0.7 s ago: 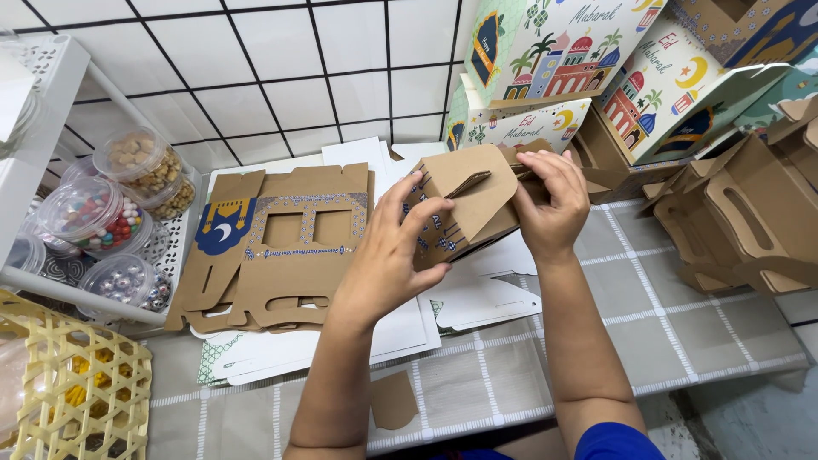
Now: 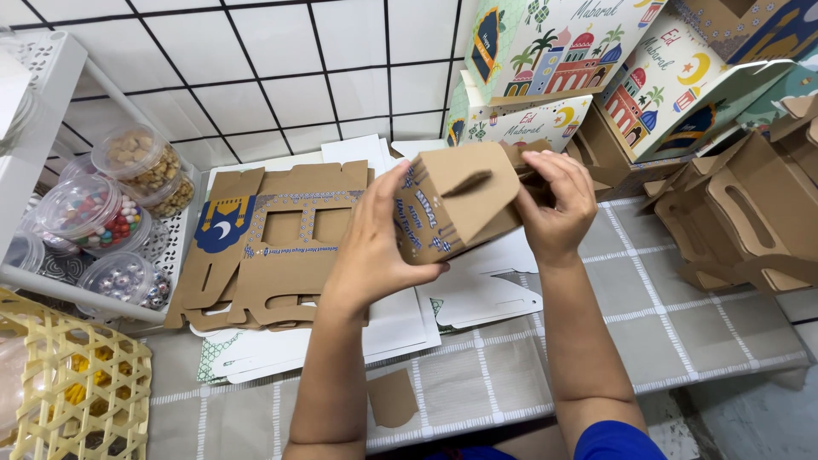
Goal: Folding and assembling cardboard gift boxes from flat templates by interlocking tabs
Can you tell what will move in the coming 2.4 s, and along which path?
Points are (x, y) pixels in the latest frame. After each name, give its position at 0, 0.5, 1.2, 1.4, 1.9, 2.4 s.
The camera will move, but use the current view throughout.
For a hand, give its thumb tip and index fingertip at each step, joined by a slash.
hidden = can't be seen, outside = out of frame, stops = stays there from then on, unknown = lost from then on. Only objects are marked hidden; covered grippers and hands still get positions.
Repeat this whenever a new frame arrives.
brown cardboard gable gift box: (470, 201) (460, 179) (460, 169) (457, 173) (441, 183) (436, 189)
left hand: (450, 269)/(406, 156) (406, 249)/(343, 144) (404, 258)/(334, 152) (397, 247)/(331, 149) (361, 208)/(331, 139) (366, 190)/(352, 153)
right hand: (506, 175)/(526, 157) (558, 207)/(573, 120) (550, 212)/(566, 154) (547, 200)/(550, 153) (521, 201)/(534, 138) (488, 229)/(533, 152)

